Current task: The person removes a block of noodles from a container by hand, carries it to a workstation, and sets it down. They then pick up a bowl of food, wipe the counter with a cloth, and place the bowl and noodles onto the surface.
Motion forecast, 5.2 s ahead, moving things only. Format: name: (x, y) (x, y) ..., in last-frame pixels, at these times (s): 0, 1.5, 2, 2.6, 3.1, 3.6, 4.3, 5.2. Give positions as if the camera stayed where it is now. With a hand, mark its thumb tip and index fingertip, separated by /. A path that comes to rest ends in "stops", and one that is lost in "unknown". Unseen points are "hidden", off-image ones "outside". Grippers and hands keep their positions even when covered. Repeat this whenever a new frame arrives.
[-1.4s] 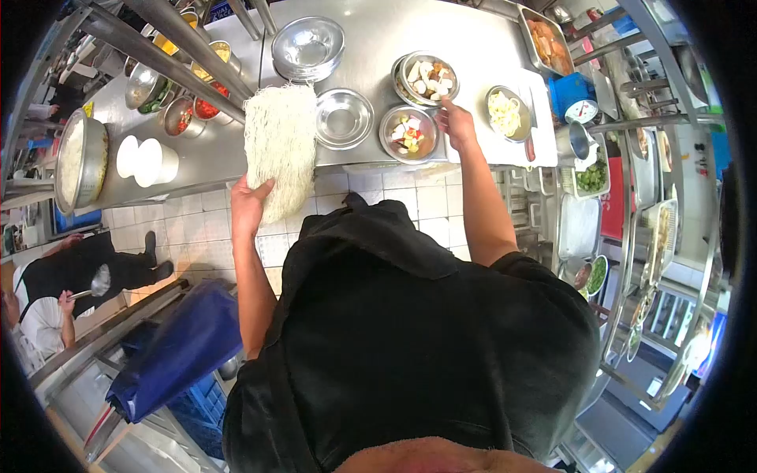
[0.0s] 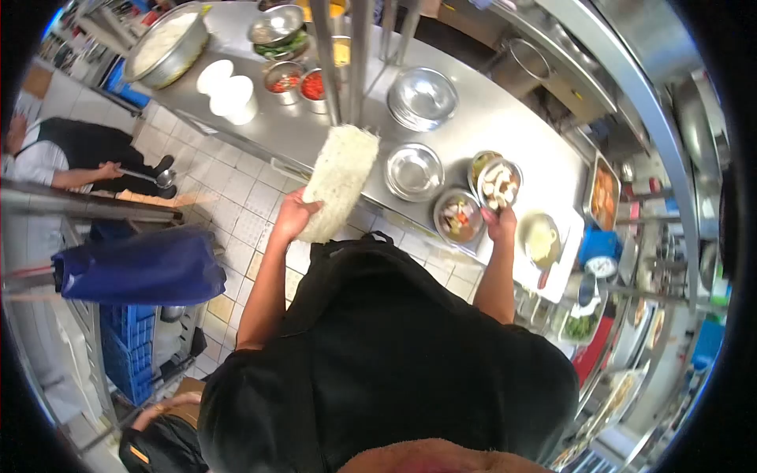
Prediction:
block of dried noodles: (338, 181) (306, 182) (301, 186) (302, 185) (304, 185) (307, 187) stops
left hand: (321, 203)/(324, 190) (300, 208)/(301, 194) (298, 209)/(297, 194) (299, 208)/(298, 195) (300, 209)/(299, 194) (303, 210)/(303, 196) stops

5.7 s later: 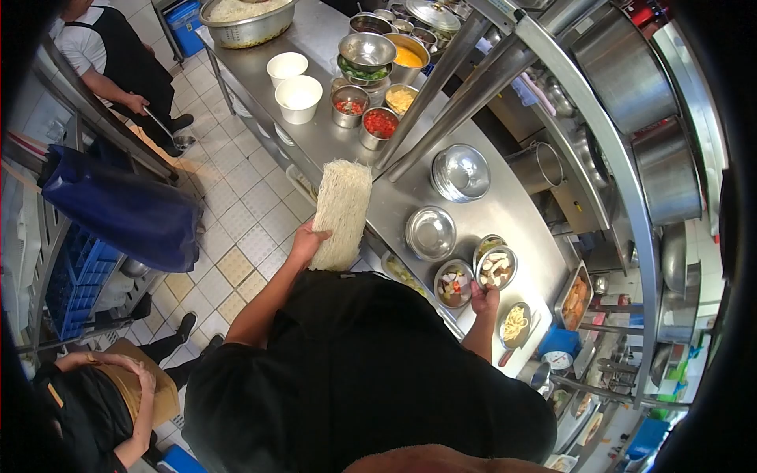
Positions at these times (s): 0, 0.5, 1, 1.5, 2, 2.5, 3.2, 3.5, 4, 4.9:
block of dried noodles: (341, 214) (342, 213) (344, 213) (345, 214) (347, 215) (350, 217) (356, 214) (350, 210) (339, 205) (294, 187)
stacked steel bowls of sliced food and vegetables: (496, 264) (495, 264) (495, 264) (495, 265) (495, 264) (497, 262) (515, 258) (507, 260) (485, 253) (413, 228)
left hand: (331, 232)/(333, 220) (332, 232)/(334, 220) (332, 232)/(335, 220) (334, 233)/(337, 221) (335, 234)/(338, 222) (339, 235)/(341, 224) (343, 231)/(346, 221) (337, 229)/(339, 216) (327, 226)/(330, 213) (282, 208)/(286, 195)
right hand: (487, 283)/(484, 278) (488, 283)/(484, 278) (488, 282)/(486, 276) (489, 282)/(486, 276) (488, 282)/(487, 275) (490, 281)/(489, 275) (511, 278)/(509, 272) (508, 281)/(502, 274) (491, 272)/(479, 266) (427, 247)/(416, 242)

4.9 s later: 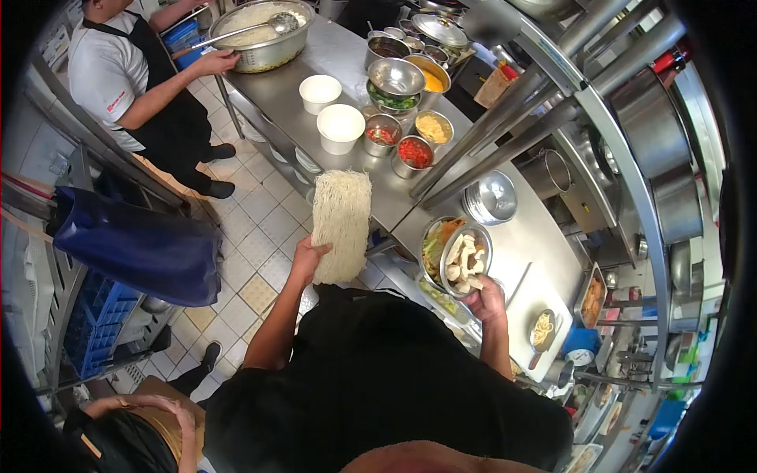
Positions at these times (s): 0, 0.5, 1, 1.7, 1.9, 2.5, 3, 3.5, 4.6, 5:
block of dried noodles: (341, 225) (318, 218) (352, 222) (400, 251) (397, 261) (407, 318) (455, 319) (463, 303) (276, 180) (232, 123)
stacked steel bowls of sliced food and vegetables: (460, 258) (437, 235) (453, 236) (494, 290) (497, 309) (501, 307) (516, 308) (523, 306) (391, 228) (313, 142)
left hand: (331, 246)/(332, 233) (310, 241)/(310, 226) (343, 251)/(340, 238) (391, 278)/(388, 264) (388, 289)/(386, 275) (407, 342)/(399, 328) (452, 344)/(447, 331) (461, 330)/(454, 316) (274, 201)/(270, 190) (228, 140)/(228, 133)
right hand: (475, 275)/(463, 270) (456, 253)/(442, 251) (471, 261)/(460, 255) (510, 307)/(498, 301) (512, 324)/(499, 317) (519, 316)/(506, 312) (531, 316)/(521, 313) (539, 314)/(528, 310) (417, 238)/(405, 237) (336, 147)/(328, 150)

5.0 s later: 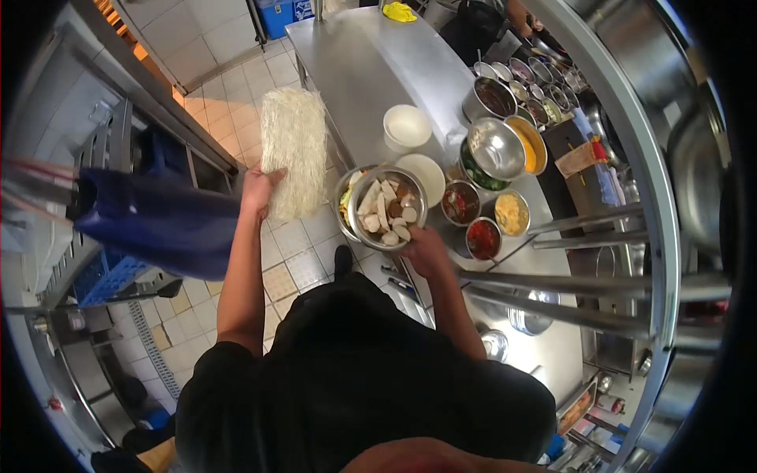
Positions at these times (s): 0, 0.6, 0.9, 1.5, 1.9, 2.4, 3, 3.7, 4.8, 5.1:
block of dried noodles: (293, 151) (286, 69) (307, 43) (293, 39) (295, 36) (287, 47) (288, 44) (294, 53) (260, 47) (257, 44)
stacked steel bowls of sliced food and vegetables: (383, 207) (351, 100) (350, 90) (374, 37) (395, 15) stops
yellow cloth: (400, 12) (400, 12) (400, 12) (400, 12) (400, 12) (417, 26) (346, 65) (378, 44) (345, 20) (379, 47)
left hand: (284, 173)/(285, 161) (273, 77)/(279, 73) (292, 48)/(299, 45) (278, 41)/(283, 40) (276, 34)/(282, 33) (271, 43)/(275, 44) (269, 41)/(274, 42) (274, 49)/(280, 50) (243, 45)/(248, 44) (241, 42)/(245, 43)
right hand: (407, 227)/(397, 221) (357, 115)/(352, 113) (353, 104)/(350, 103) (375, 45)/(370, 46) (397, 30)/(399, 35) (416, 33)/(416, 28) (345, 70)/(352, 66) (357, 44)/(379, 43) (332, 26)/(344, 21) (369, 56)/(378, 51)

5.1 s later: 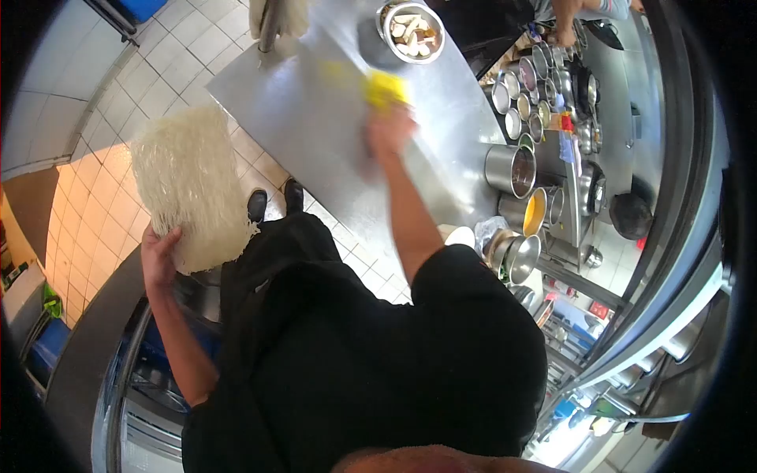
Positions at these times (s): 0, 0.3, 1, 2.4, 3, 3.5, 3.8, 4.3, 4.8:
block of dried noodles: (193, 187) (171, 191) (257, 176) (424, 130) stops
yellow cloth: (386, 91) (397, 122) (436, 155) (448, 358) (481, 337) (458, 378) (492, 363) (494, 352) (459, 373)
steel bowl of colorful chopped vegetables: hidden hidden hidden (490, 344) (490, 344) (490, 344) (490, 344) (487, 355) (464, 351)
dark bowl of thick yellow noodles: hidden hidden hidden (507, 349) (507, 349) (507, 349) (507, 349) (507, 347) (473, 353)
left hand: (179, 229)/(177, 209) (160, 236)/(157, 215) (226, 216)/(233, 193) (430, 316)/(434, 306) (489, 351)/(492, 344) (487, 336)/(478, 335) (489, 354)/(479, 349) (485, 354)/(483, 351) (453, 360)/(452, 351)
right hand: (375, 112)/(388, 102) (378, 129)/(399, 135) (422, 166)/(438, 158) (451, 356)/(448, 353) (474, 333)/(476, 331) (466, 374)/(460, 373) (501, 364)/(497, 359) (501, 353)/(499, 347) (470, 365)/(464, 361)

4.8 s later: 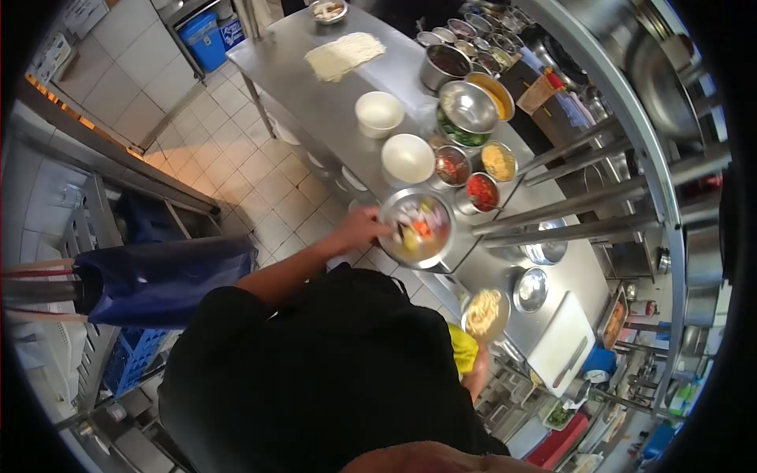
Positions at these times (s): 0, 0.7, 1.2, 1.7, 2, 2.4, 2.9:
yellow cloth: (462, 349) (305, 144) (284, 81) (290, 90) (325, 139) (354, 170) (356, 159)
steel bowl of colorful chopped vegetables: (416, 227) (230, 103) (233, 64) (256, 52) stops
dark bowl of thick yellow noodles: (485, 315) (305, 110) (290, 56) (296, 41) stops
smaller white paper tub: (378, 114) (378, 114) (378, 114) (378, 114) (378, 114) (383, 112) (388, 55)
larger white paper tub: (407, 160) (407, 160) (407, 160) (407, 160) (407, 160) (407, 160) (398, 141)
left hand: (391, 231)/(393, 224) (222, 119)/(225, 118) (224, 76)/(226, 77) (244, 59)/(245, 63) (259, 57)/(258, 57) (356, 112)/(371, 108) (374, 65)/(380, 58)
right hand: (480, 333)/(470, 329) (314, 124)/(309, 130) (291, 62)/(286, 67) (304, 74)/(301, 84) (344, 127)/(350, 141) (374, 162)/(400, 172) (375, 154)/(391, 158)

